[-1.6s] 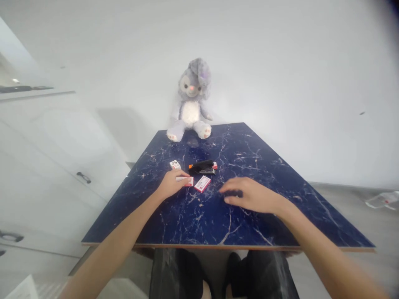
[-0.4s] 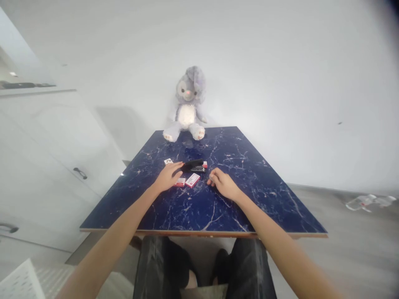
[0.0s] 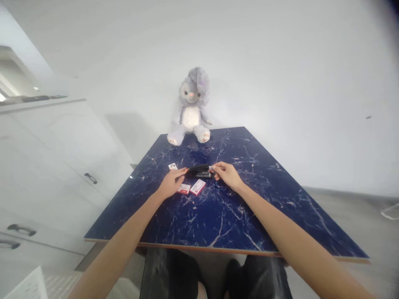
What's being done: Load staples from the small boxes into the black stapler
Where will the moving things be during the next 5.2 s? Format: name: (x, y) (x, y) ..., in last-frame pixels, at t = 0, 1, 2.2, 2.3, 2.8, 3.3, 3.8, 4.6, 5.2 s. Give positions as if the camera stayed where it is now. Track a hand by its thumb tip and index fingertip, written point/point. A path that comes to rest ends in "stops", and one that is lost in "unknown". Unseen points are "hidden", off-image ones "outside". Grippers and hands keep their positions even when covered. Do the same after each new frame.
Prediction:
strip of metal staples: (211, 168) (208, 176) (213, 168) (211, 170) (214, 173) (215, 172) (217, 173) hidden hidden
left hand: (182, 176)/(187, 170) (198, 174)/(198, 168) (193, 174)/(195, 172) (193, 174)/(195, 171) (190, 175)/(193, 169) (187, 176)/(191, 171) (189, 177)/(192, 171) (193, 179)/(194, 171) (193, 178)/(195, 171)
right hand: (210, 166)/(211, 168) (213, 178)/(211, 176) (215, 170)/(215, 169) (213, 172)/(213, 171) (218, 174)/(217, 173) (217, 172)/(217, 171) (221, 171)/(221, 169) (214, 172)/(214, 166) (209, 180)/(212, 181)

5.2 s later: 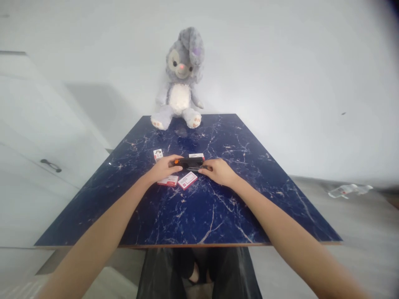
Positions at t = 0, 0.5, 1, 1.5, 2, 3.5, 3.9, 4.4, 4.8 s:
red and white staple box: (169, 180) (169, 180) (169, 180) (169, 180) (169, 180) (169, 180) (171, 176) (182, 174) (181, 177)
red and white staple box: (196, 155) (196, 155) (196, 155) (196, 155) (196, 155) (196, 155) (202, 158) (190, 157) (181, 171)
left hand: (182, 168)/(184, 161) (182, 170)/(184, 161) (179, 168)/(181, 159) (179, 168)/(181, 161) (180, 168)/(181, 160) (177, 173)/(179, 157) (172, 185)/(173, 176) (180, 181)/(182, 172) (181, 182)/(178, 167)
right hand: (201, 171)/(204, 172) (203, 169)/(202, 168) (223, 163)/(222, 155) (217, 162)/(220, 160) (207, 167)/(205, 165) (208, 164)/(202, 157) (205, 161)/(205, 159) (197, 167)/(196, 162) (190, 179)/(185, 178)

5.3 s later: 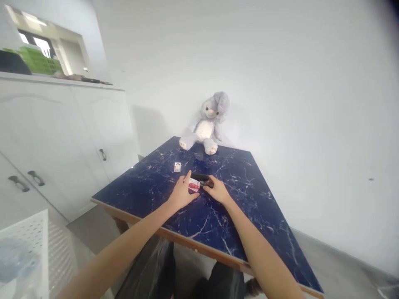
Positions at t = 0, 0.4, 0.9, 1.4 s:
left hand: (197, 193)/(190, 171) (195, 193)/(191, 171) (191, 193)/(196, 172) (185, 169)/(184, 162)
right hand: (205, 187)/(204, 178) (200, 192)/(201, 182) stops

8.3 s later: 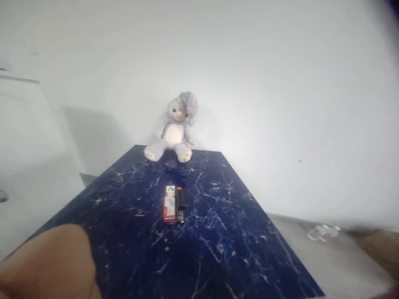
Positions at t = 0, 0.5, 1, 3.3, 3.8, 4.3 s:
black stapler with orange button: (180, 204) (180, 204) (189, 198) (242, 181) stops
red and white staple box: (170, 218) (170, 218) (182, 210) (235, 188) stops
red and white staple box: (170, 222) (170, 222) (183, 213) (235, 191) stops
red and white staple box: (170, 208) (170, 208) (183, 201) (235, 182) stops
small white box with black print: (170, 192) (170, 192) (181, 186) (231, 175) stops

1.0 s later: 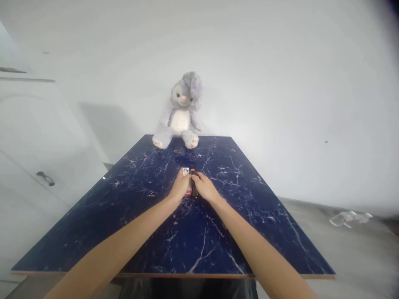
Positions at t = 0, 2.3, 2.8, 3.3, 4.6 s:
black stapler with orange button: (194, 183) (250, 167) stops
red and white staple box: (188, 194) (242, 174) stops
red and white staple box: (188, 196) (242, 176) stops
red and white staple box: (188, 186) (243, 168) stops
small white box with black print: (186, 172) (238, 161) stops

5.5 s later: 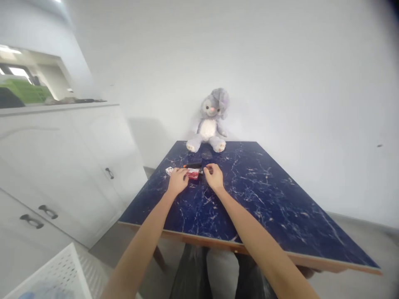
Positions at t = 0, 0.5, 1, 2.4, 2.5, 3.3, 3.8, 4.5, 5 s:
red and white staple box: (193, 171) (194, 174) (193, 174) (196, 178) (196, 178) (195, 173) (193, 173) (193, 175) (183, 170)
left hand: (187, 175)/(191, 170) (188, 173)/(189, 169) (188, 174)/(188, 172) (192, 178)/(194, 175) (192, 179)/(194, 175) (189, 175)/(189, 171) (186, 174)/(187, 171) (190, 177)/(190, 173) (182, 170)/(180, 168)
right hand: (205, 168)/(205, 163) (199, 179)/(196, 174) (198, 179)/(197, 169) (204, 176)/(202, 177) (204, 176)/(202, 177) (220, 166)/(218, 163) (206, 167)/(202, 171) (200, 174)/(198, 178) (202, 174)/(204, 176)

